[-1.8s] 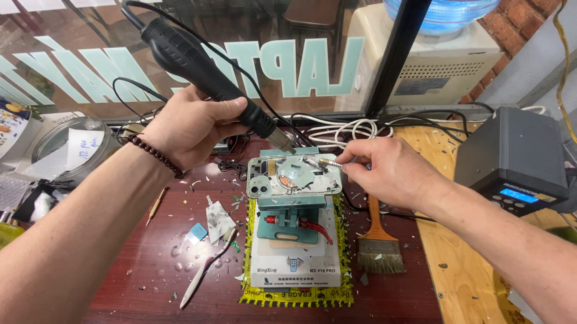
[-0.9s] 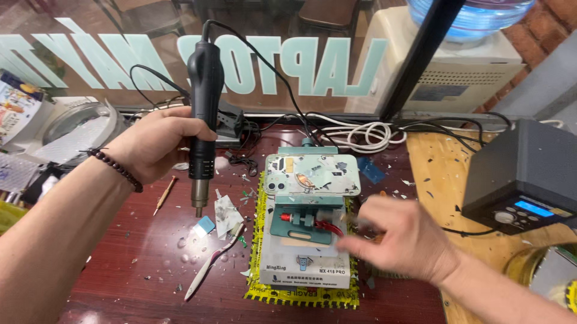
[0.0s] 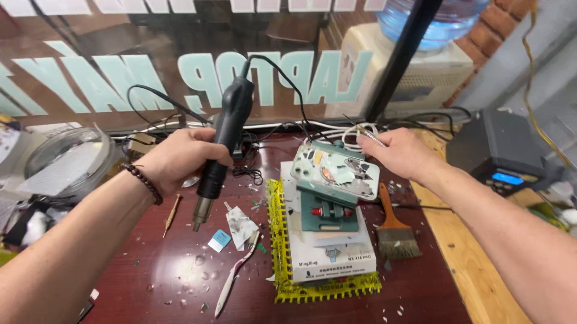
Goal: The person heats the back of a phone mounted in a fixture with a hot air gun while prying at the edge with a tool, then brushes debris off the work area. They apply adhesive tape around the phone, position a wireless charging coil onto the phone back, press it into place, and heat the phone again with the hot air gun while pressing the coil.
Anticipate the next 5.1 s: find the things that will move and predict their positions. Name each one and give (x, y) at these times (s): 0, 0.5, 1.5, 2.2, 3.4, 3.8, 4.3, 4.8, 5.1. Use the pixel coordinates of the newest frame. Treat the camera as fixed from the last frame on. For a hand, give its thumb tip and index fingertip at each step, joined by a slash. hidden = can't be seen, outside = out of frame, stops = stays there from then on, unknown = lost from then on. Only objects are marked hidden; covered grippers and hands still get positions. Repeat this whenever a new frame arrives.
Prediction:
black hot air gun: (224, 144) (234, 161) (230, 167) (234, 164) (342, 83) (340, 80) (293, 92) (231, 146) (235, 151)
metal craft knife: (371, 136) (419, 200) (379, 199) (374, 189) (374, 210) (373, 196) (378, 161) (393, 176) (390, 171)
teal rotating phone clamp fixture: (328, 195) (329, 204) (329, 204) (329, 204) (329, 204) (329, 204) (331, 202) (336, 210) (336, 210)
left hand: (226, 162)/(229, 155) (237, 179)/(239, 171) (232, 183)/(236, 176) (237, 179)/(239, 172) (355, 107)/(354, 103) (353, 107)/(352, 99) (295, 108)/(297, 106) (230, 162)/(240, 153) (233, 171)/(241, 162)
right hand: (358, 145)/(369, 161) (398, 196)/(393, 202) (358, 207)/(363, 200) (360, 192)/(369, 187) (378, 220)/(369, 212) (372, 202)/(366, 200) (371, 168)/(369, 176) (384, 189)/(384, 203) (383, 183)/(380, 190)

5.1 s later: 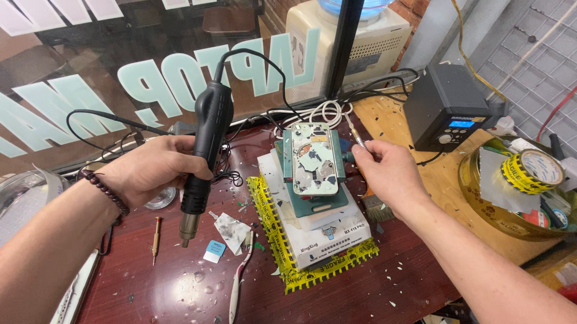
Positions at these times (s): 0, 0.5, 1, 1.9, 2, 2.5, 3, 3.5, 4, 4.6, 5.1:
black hot air gun: (204, 153) (216, 159) (217, 166) (455, 153) (456, 139) (498, 103) (492, 110) stops
metal craft knife: (358, 139) (378, 159) (367, 168) (472, 163) (488, 171) (450, 173) (409, 176) (365, 178) (244, 192) (252, 237) (247, 222)
orange-handled paintbrush: (375, 203) (375, 203) (375, 203) (375, 203) (375, 203) (375, 203) (375, 203) (381, 184) (431, 86) (313, 119) (339, 107)
left hand: (208, 174)/(213, 163) (220, 181)/(222, 171) (222, 183)/(227, 174) (480, 132)/(464, 154) (479, 128)/(477, 155) (465, 149)/(465, 161) (443, 166)/(446, 180) (375, 132)/(385, 148) (262, 163)/(264, 166) (249, 204)/(258, 202) (255, 192)/(263, 184)
right hand: (354, 151)/(353, 158) (365, 168)/(364, 178) (355, 186)/(365, 189) (452, 182)/(451, 143) (456, 184)/(461, 159) (484, 129)/(498, 139) (497, 127)/(499, 122) (361, 177)/(373, 167) (414, 91)/(419, 90) (318, 119)/(320, 112) (338, 105)/(340, 104)

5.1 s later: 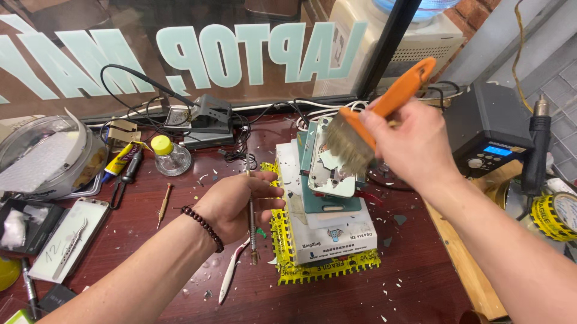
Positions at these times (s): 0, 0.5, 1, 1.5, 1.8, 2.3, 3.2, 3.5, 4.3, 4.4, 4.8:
metal craft knife: (252, 214) (263, 208) (262, 202) (258, 192) (249, 193) (241, 196) (242, 203) (244, 189) (271, 211) (286, 210) (253, 235)
orange-handled paintbrush: (374, 119) (371, 65) (360, 125) (323, 141) (415, 81) (412, 92) (388, 98) (359, 125) (404, 112) (449, 97) (422, 239)
left hand: (266, 185)/(275, 178) (283, 178)/(279, 172) (273, 173)/(272, 171) (262, 168)/(263, 161) (254, 170)/(256, 159) (252, 172)/(254, 168) (256, 169)/(258, 171) (245, 162)/(248, 166) (271, 179)/(274, 183) (281, 185)/(284, 188) (245, 203)/(246, 206)
right hand: (370, 113)/(372, 111) (359, 64)/(360, 63) (344, 116)/(347, 119) (320, 142)/(319, 139) (395, 77)/(394, 71) (385, 97)/(383, 97) (355, 112)/(364, 120) (340, 117)/(351, 123) (385, 106)/(387, 111) (428, 95)/(431, 97) (408, 228)/(413, 227)

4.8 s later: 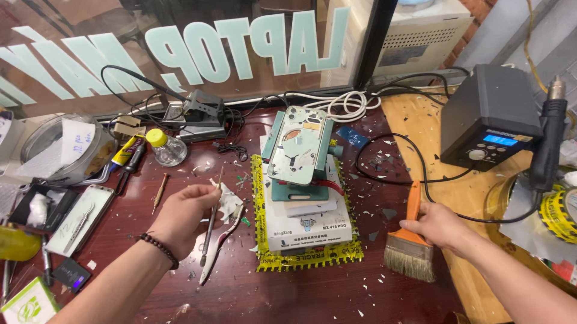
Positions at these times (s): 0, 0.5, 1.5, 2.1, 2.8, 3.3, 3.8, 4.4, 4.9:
metal craft knife: (212, 221) (160, 265) (129, 279) stops
orange-handled paintbrush: (411, 236) (367, 240) stops
small thin razor blade: hidden hidden hidden (140, 178) (160, 169) (202, 170) (292, 168) (299, 169) (298, 171)
left hand: (219, 192)/(221, 194) (173, 241)/(169, 244) (133, 237)/(140, 227) (124, 187)/(127, 183) (160, 178)/(166, 154) (187, 170)/(202, 148) (253, 174)/(259, 157) (290, 165)/(279, 121) (298, 168)/(284, 118)
right hand: (403, 224)/(411, 223) (371, 66)/(377, 51) (184, 224)/(193, 219) (146, 185)/(150, 174) (157, 175)/(151, 162) (209, 183)/(206, 166) (286, 187)/(292, 180) (302, 176)/(308, 178) (300, 176)/(309, 176)

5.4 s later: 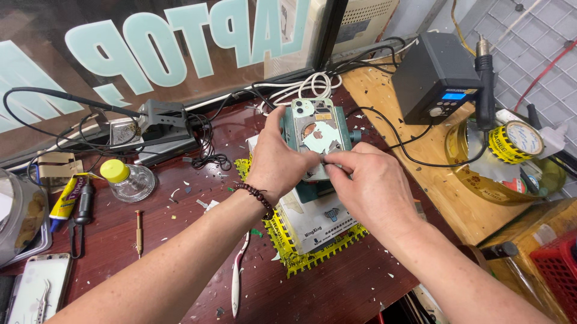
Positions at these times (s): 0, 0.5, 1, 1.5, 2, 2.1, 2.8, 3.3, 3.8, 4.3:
small thin razor blade: (323, 160) (320, 160) (321, 165) (330, 169) (261, 182) (247, 184) (142, 203) hidden hidden hidden
left hand: (316, 156)/(281, 107) (314, 160)/(281, 112) (314, 159)/(282, 115) (309, 160)/(278, 117) (246, 133)/(245, 142) (223, 143)/(231, 140) (98, 234)/(147, 217) (137, 228)/(161, 234) outside outside
right hand: (330, 170)/(328, 161) (328, 170)/(325, 161) (326, 175)/(323, 161) (329, 176)/(326, 160) (284, 149)/(280, 146) (236, 154)/(230, 137) (139, 223)/(139, 199) (167, 189)/(192, 203) (85, 284)/(61, 257) outside

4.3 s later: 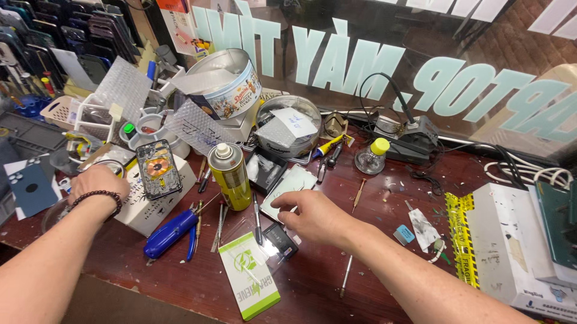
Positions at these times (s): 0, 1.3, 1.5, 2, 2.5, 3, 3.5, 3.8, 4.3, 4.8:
roll of thin amber tape: (106, 171) outside outside outside outside outside outside outside outside outside
left hand: (125, 178)/(108, 174) outside outside outside outside/(559, 225) outside outside outside outside/(573, 262) (547, 268)/(534, 270)
right hand: (282, 217)/(275, 204) outside/(555, 204) outside outside outside/(574, 229) outside outside outside outside (572, 260)/(572, 251)

